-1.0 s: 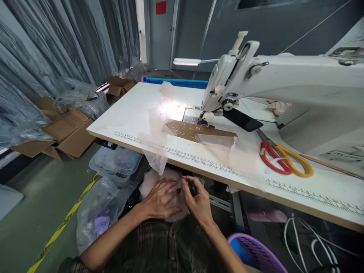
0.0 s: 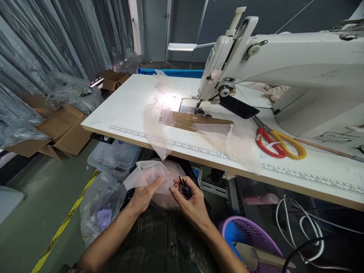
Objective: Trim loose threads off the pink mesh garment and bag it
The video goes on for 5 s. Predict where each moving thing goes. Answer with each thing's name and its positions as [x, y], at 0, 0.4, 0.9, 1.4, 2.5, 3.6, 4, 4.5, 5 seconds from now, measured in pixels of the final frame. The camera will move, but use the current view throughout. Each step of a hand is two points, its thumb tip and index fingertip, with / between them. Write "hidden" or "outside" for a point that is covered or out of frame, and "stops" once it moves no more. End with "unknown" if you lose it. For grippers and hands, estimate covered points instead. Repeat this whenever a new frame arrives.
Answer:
blue-handled thread snips: [184, 188] [185, 188] [184, 190] [185, 177] [196, 206] [175, 180] [180, 188] [176, 182] [181, 182]
pink mesh piece: [147, 176] [145, 175] [142, 171] [139, 171] [136, 166] hidden [145, 169] [150, 170] [152, 170]
left hand: [164, 176]/[168, 172] [163, 172]/[159, 172] [154, 165]/[151, 163] [153, 164]/[148, 164] [151, 160]/[145, 161] unknown
right hand: [171, 186]/[174, 184] [172, 184]/[171, 187] [176, 187]/[176, 193] [176, 173]/[173, 176] [180, 198]/[185, 201] [163, 179]/[165, 184] [182, 179]/[168, 180] [179, 182]/[172, 184] [175, 182]/[172, 176]

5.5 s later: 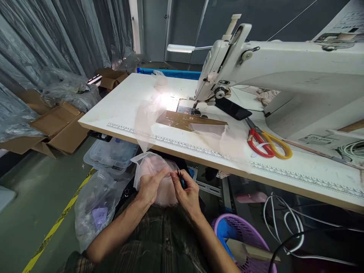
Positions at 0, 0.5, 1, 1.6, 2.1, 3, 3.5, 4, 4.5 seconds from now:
blue-handled thread snips: [181, 179] [178, 177] [183, 168] [171, 173] [170, 186] [155, 170] [156, 168] [158, 176] [178, 188]
pink mesh piece: hidden hidden hidden [154, 178] [152, 183] [149, 183] [150, 183] [153, 190] [159, 190]
left hand: [169, 167]/[158, 157] [167, 167]/[161, 162] [169, 169]/[163, 165] [133, 172]/[132, 173] [153, 175]/[154, 177] [148, 167]/[151, 171] [151, 172]/[152, 177] [157, 177]/[152, 185] [159, 177]/[159, 176]
right hand: [174, 174]/[172, 177] [179, 179]/[173, 175] [178, 172]/[174, 173] [161, 170]/[161, 174] [160, 183]/[160, 188] [153, 164]/[157, 176] [155, 170]/[152, 175] [158, 173]/[162, 186] [167, 186]/[170, 192]

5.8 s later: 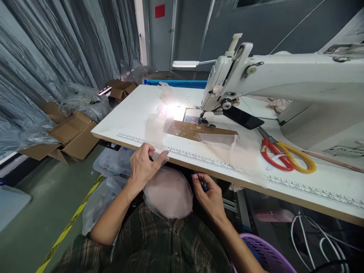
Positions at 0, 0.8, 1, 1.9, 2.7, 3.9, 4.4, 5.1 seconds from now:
blue-handled thread snips: [203, 184] [171, 174] [178, 211] [182, 215] [161, 185] [167, 209] [198, 197] [206, 188]
pink mesh piece: [155, 136] [147, 165] [152, 199] [159, 208] [154, 197] [153, 215] [171, 196] [165, 189]
left hand: [161, 154]/[154, 156] [135, 168]/[136, 166] [137, 181]/[141, 177] [162, 195]/[153, 200] [153, 185]/[158, 188] [156, 200]/[156, 205] [176, 187]/[178, 178] [186, 217]/[181, 196]
right hand: [193, 177]/[192, 181] [158, 172]/[157, 177] [162, 207]/[162, 212] [169, 215]/[173, 223] [162, 179]/[163, 195] [156, 207]/[159, 207] [190, 190]/[190, 194] [197, 181]/[193, 183]

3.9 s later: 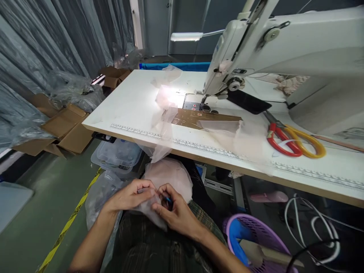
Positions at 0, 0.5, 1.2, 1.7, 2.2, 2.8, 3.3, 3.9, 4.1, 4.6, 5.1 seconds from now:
blue-handled thread snips: [167, 200] [199, 185] [208, 177] [199, 186] [260, 190] [287, 124] [341, 85] [201, 170] [191, 180] [208, 186] [198, 178]
pink mesh piece: [152, 208] [171, 186] [165, 180] [155, 177] [150, 177] hidden hidden [133, 173] [124, 168] [166, 182] [167, 184]
pink mesh piece: [233, 136] [233, 136] [233, 136] [233, 136] [233, 136] [233, 136] [265, 107] [166, 185] [164, 183] [182, 184] hidden
left hand: [156, 191]/[156, 197] [176, 177]/[178, 168] [187, 206]/[182, 185] [148, 172]/[151, 176] [147, 176]/[146, 176] unknown
right hand: [156, 199]/[159, 198] [190, 179]/[190, 183] [198, 170]/[194, 172] [192, 180]/[187, 178] [243, 174]/[230, 170] [271, 122]/[266, 125] [306, 86]/[288, 104] [176, 166]/[173, 156] [179, 177]/[175, 169] [200, 179]/[194, 172] [188, 173]/[184, 175]

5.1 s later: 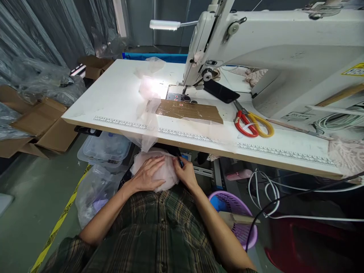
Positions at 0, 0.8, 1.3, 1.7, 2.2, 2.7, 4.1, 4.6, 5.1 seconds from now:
blue-handled thread snips: [181, 162] [173, 154] [187, 148] [163, 163] [165, 198] [166, 188] [157, 187] [182, 170] [175, 159]
pink mesh piece: [146, 131] [146, 131] [142, 142] [143, 156] [145, 195] [149, 194] [142, 198] [157, 171] [154, 172]
left hand: [163, 180]/[167, 162] [134, 148]/[136, 147] [143, 152]/[141, 152] [152, 171]/[151, 172] [123, 165]/[124, 161] [147, 174]/[146, 174] [144, 181]/[145, 184] [154, 152]/[155, 147] [165, 175]/[166, 165]
right hand: [172, 159]/[169, 161] [163, 150]/[163, 149] [176, 140]/[171, 149] [151, 162]/[156, 160] [158, 199]/[151, 204] [158, 188]/[156, 192] [146, 188]/[147, 187] [174, 165]/[174, 169] [166, 154]/[164, 155]

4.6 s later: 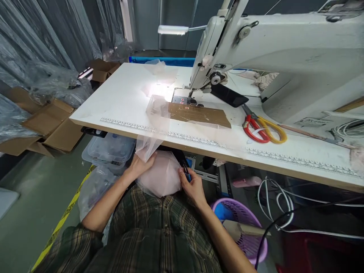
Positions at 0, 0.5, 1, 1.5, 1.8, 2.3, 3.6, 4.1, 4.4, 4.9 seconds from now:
blue-handled thread snips: [187, 174] [180, 162] [159, 163] [163, 211] [170, 194] [148, 170] [173, 182] [192, 169] [178, 164] [183, 164]
pink mesh piece: [150, 140] [150, 140] [144, 153] [134, 212] [149, 201] [141, 199] [151, 199] [163, 176] [157, 173] [159, 173]
chain of pink mesh pieces: [159, 96] [159, 96] [159, 96] [145, 121] [147, 117] stops
left hand: [158, 155]/[160, 150] [169, 179]/[170, 168] [127, 162]/[125, 160] [147, 178]/[160, 174] [154, 177]/[152, 179] [143, 171]/[149, 175] [155, 176]/[155, 179] [175, 180]/[177, 165] [176, 193]/[176, 166] [150, 163]/[146, 159]
right hand: [178, 168]/[178, 173] [171, 157]/[169, 158] [154, 161]/[152, 164] [152, 213]/[154, 231] [161, 193]/[162, 202] [149, 166]/[150, 180] [163, 180]/[162, 184] [183, 165]/[183, 163] [173, 160]/[169, 160] [176, 161]/[172, 160]

